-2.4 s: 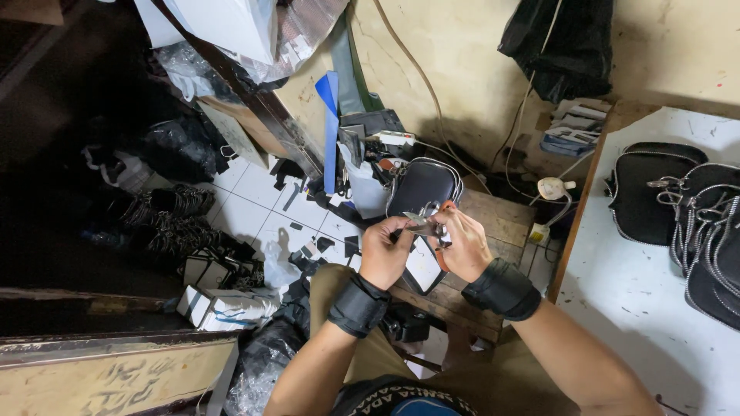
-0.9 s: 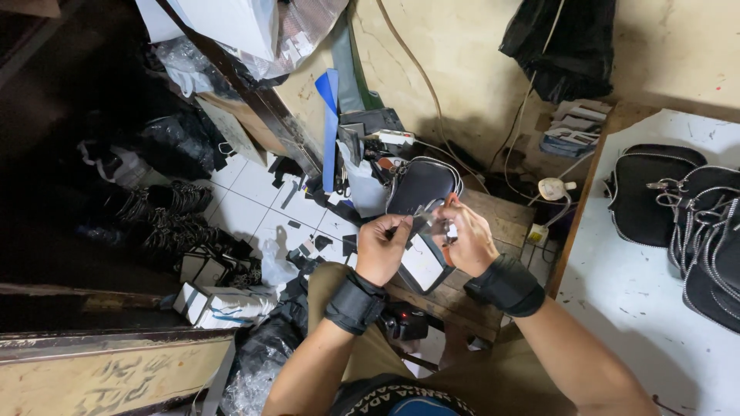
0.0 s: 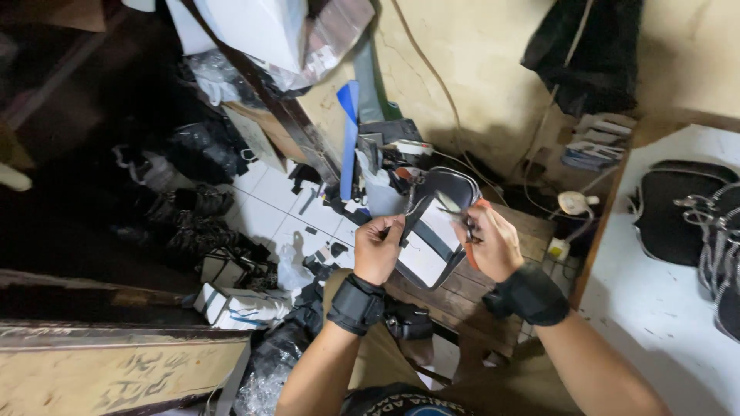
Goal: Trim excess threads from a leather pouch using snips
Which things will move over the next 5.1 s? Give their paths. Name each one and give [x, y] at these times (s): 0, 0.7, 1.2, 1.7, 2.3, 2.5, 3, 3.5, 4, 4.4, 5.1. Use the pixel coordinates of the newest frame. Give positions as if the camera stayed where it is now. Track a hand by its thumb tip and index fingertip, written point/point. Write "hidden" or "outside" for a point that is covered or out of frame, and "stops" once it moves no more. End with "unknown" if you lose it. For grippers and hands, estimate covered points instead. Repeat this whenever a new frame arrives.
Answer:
black and white leather pouch panel: [431, 242] [415, 223] [419, 223] [417, 223] [420, 224] [419, 225] [422, 226] [422, 229] [418, 229] [410, 227] [407, 223]
orange-handled scissors: [467, 224] [456, 228] [458, 226] [462, 224] [462, 223] [464, 222] [461, 224] [459, 225] [457, 230] [479, 219] [535, 190]
left hand: [401, 217]/[408, 218] [378, 215]/[387, 214] [382, 214]/[390, 213] [379, 212]/[386, 211] [382, 213]/[389, 212] [382, 214]/[388, 212] [383, 214]/[390, 213] [385, 214]/[391, 213] [383, 215]/[390, 214] [374, 217]/[380, 213] [370, 215]/[375, 211]
right hand: [458, 223]/[467, 215] [453, 241]/[457, 222] [464, 243]/[458, 219] [470, 237]/[464, 217] [471, 238]/[465, 217] [471, 238]/[467, 217] [470, 239]/[465, 219] [466, 240]/[459, 220] [463, 243]/[454, 222] [467, 218]/[475, 210] [524, 182]/[545, 173]

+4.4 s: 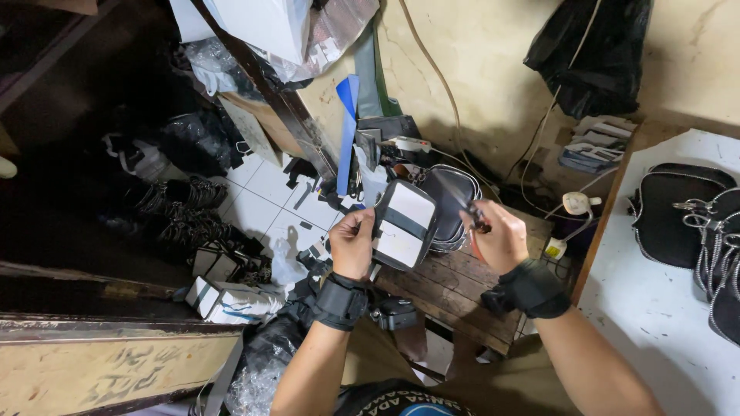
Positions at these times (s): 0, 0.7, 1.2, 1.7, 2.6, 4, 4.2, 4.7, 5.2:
black and white leather pouch panel: [405, 224] [402, 220] [405, 214] [429, 210] [447, 220] [448, 212] [450, 213] [415, 200] [411, 196]
orange-handled scissors: [473, 216] [528, 188] [471, 213] [474, 212] [465, 227] [439, 236] [445, 232] [444, 254] [439, 250]
left hand: [369, 215]/[375, 210] [365, 212]/[370, 208] [363, 208]/[369, 204] [396, 220]/[390, 195] [420, 224]/[426, 220] [434, 229]/[429, 241] [425, 233]/[429, 236] [380, 213]/[384, 206] [376, 210]/[379, 202]
right hand: [461, 215]/[469, 207] [518, 180]/[538, 170] [450, 224]/[460, 211] [454, 219]/[462, 201] [440, 226]/[453, 213] [438, 240]/[440, 231] [443, 235]/[444, 224] [430, 266]/[440, 251] [428, 259]/[435, 269]

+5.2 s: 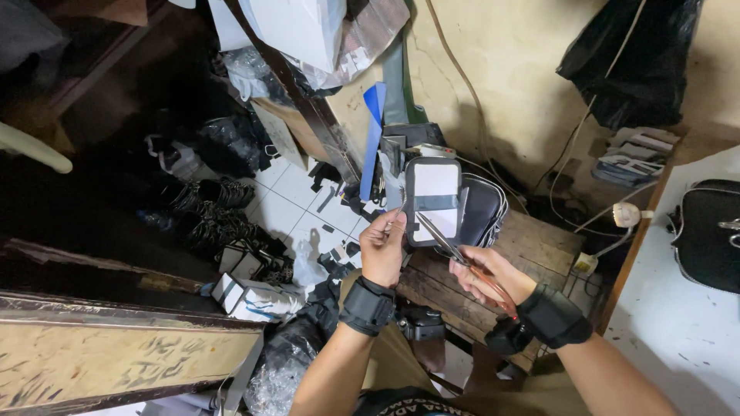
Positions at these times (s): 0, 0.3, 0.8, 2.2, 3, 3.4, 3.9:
black and white leather pouch panel: [435, 202] [438, 202] [432, 197] [433, 199] [438, 211] [439, 218] [441, 223]
orange-handled scissors: [461, 259] [466, 250] [459, 261] [461, 259] [481, 244] [477, 244] [474, 244]
left hand: [399, 215]/[402, 207] [404, 217]/[407, 208] [399, 215]/[402, 206] [403, 216]/[404, 208] [400, 220]/[404, 214] [404, 219]/[408, 215] [407, 222]/[412, 220]
right hand: [450, 267]/[456, 278] [454, 253]/[460, 271] [448, 267]/[452, 288] [455, 260]/[446, 276] [467, 250]/[468, 249] [466, 258]/[478, 241] [463, 255]/[474, 237]

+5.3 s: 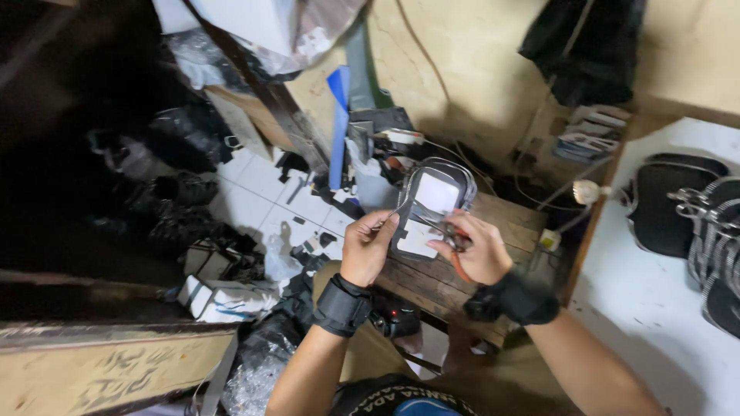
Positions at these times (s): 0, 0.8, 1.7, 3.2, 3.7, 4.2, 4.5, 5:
black and white leather pouch panel: [427, 211] [437, 217] [440, 217] [436, 219] [438, 222] [436, 221] [434, 222] [435, 228]
orange-handled scissors: [450, 233] [451, 239] [457, 236] [462, 229] [459, 234] [454, 232] [457, 230] [443, 247]
left hand: [399, 216]/[404, 213] [416, 222]/[420, 217] [414, 221]/[418, 219] [412, 220]/[416, 219] [418, 224]/[422, 223] stops
right hand: [429, 243]/[442, 224] [430, 244]/[434, 235] [432, 238]/[450, 225] [432, 236]/[451, 220] [440, 229]/[447, 222] [436, 236]/[443, 229] [435, 240]/[442, 232] [433, 249]/[431, 237]

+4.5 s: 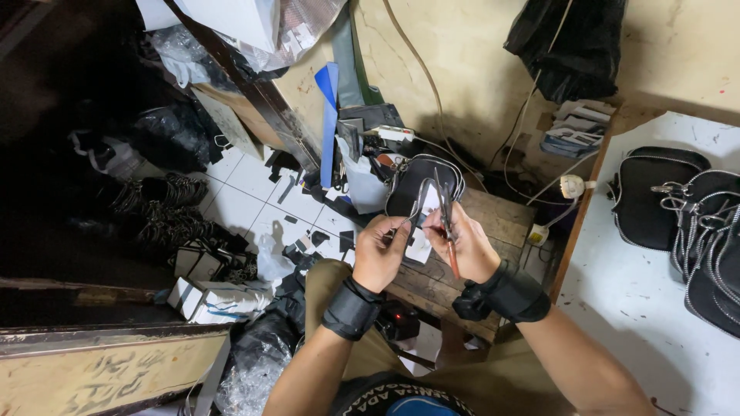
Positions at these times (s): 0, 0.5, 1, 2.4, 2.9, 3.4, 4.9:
black and white leather pouch panel: [424, 220] [426, 226] [430, 223] [425, 237] [424, 236] [423, 238] [397, 206]
orange-handled scissors: [447, 228] [434, 245] [439, 232] [444, 232] [446, 227] [441, 230] [429, 239]
left hand: [407, 224]/[411, 223] [405, 224]/[411, 223] [412, 225]/[415, 222] [412, 227]/[415, 225] [413, 227]/[416, 223] [413, 227]/[417, 226] [368, 208]/[370, 205]

